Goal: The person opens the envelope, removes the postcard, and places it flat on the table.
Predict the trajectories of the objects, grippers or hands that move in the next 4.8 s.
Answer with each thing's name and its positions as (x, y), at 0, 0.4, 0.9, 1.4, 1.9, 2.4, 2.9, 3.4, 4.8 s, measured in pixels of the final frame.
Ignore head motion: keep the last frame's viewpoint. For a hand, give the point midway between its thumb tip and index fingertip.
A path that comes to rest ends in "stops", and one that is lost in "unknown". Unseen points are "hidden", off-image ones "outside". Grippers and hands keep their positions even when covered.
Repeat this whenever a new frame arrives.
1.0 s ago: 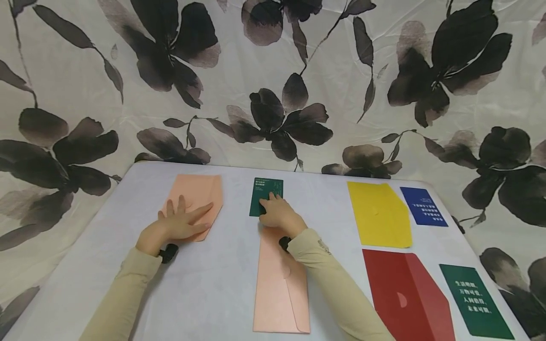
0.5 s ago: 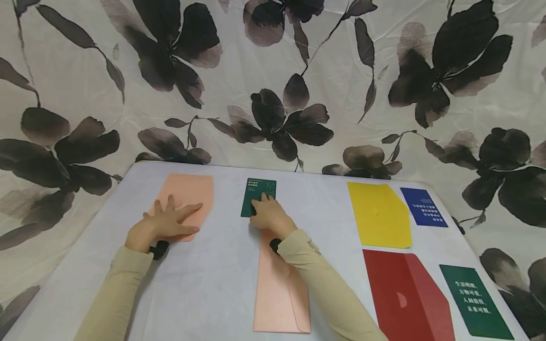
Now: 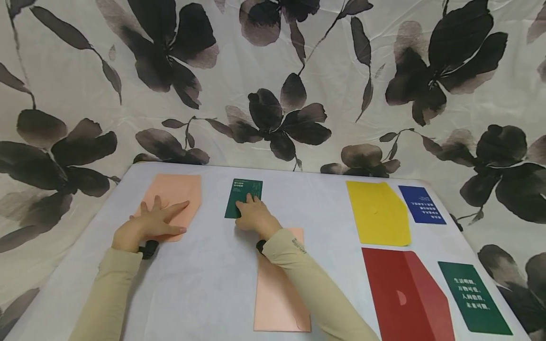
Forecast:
pink envelope: (171, 207) (160, 208) (149, 211) (147, 212) (143, 220) (134, 237) (126, 252) (116, 269) (95, 295)
dark green postcard: (244, 199) (230, 202) (214, 208) (207, 213) (202, 221) (198, 236) (193, 253) (185, 273) (174, 307)
left hand: (182, 214) (173, 216) (160, 219) (156, 220) (152, 229) (145, 243) unknown
right hand: (230, 209) (217, 215) (201, 221) (194, 228) (190, 237) (186, 254) (180, 275) (171, 299) (160, 322)

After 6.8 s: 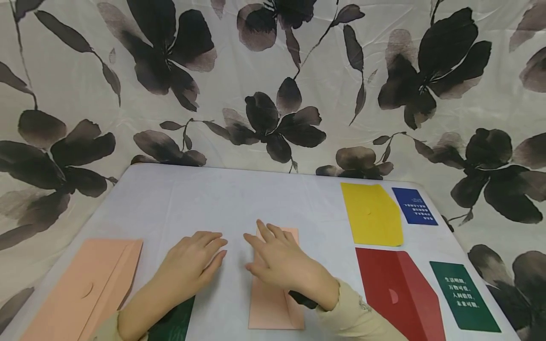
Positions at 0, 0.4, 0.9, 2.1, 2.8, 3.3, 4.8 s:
left hand: (219, 247) (251, 260) (268, 273) (269, 277) (269, 278) (269, 277) (274, 282)
right hand: (239, 248) (287, 238) (290, 261) (281, 273) (281, 273) (284, 269) (292, 277)

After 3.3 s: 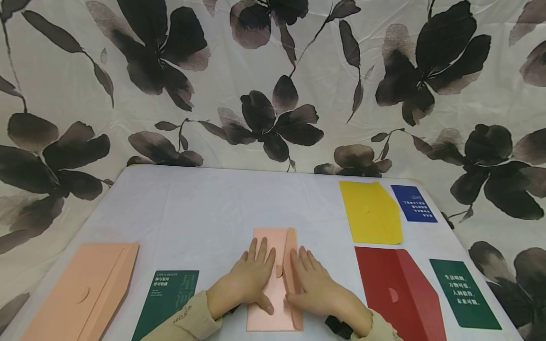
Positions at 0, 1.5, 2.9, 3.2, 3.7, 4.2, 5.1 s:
left hand: (267, 278) (272, 283) (288, 263) (288, 263) (284, 265) stops
right hand: (282, 270) (290, 278) (289, 276) (288, 276) (288, 275) (286, 279) (285, 282)

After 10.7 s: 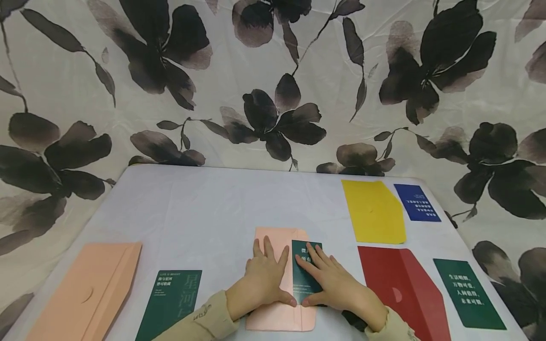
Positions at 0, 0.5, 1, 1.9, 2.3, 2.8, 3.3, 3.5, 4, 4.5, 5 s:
pink envelope: (282, 277) (281, 277) (281, 277) (279, 277) (279, 277) (277, 278) (277, 278) (278, 278) (277, 275) (277, 268) (276, 260)
dark green postcard: (305, 273) (305, 272) (311, 273) (329, 273) (333, 274) (335, 276) (335, 277) (334, 276) (335, 272) (334, 265) (332, 259)
right hand: (290, 277) (290, 277) (298, 278) (315, 278) (319, 279) (320, 281) (317, 285) (317, 293) (317, 296) (316, 288) (314, 281)

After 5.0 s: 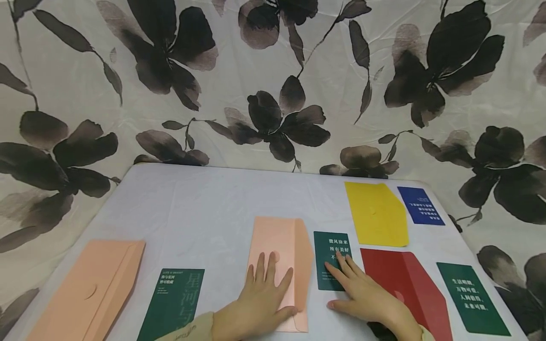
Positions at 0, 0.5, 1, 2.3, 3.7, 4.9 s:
pink envelope: (279, 260) (278, 254) (279, 249) (276, 237) (270, 222) (266, 212)
dark green postcard: (334, 260) (333, 257) (332, 254) (328, 242) (323, 223) (317, 210)
left hand: (287, 287) (287, 271) (290, 266) (287, 254) (281, 237) (273, 228)
right hand: (316, 283) (315, 278) (314, 275) (310, 262) (304, 239) (303, 220)

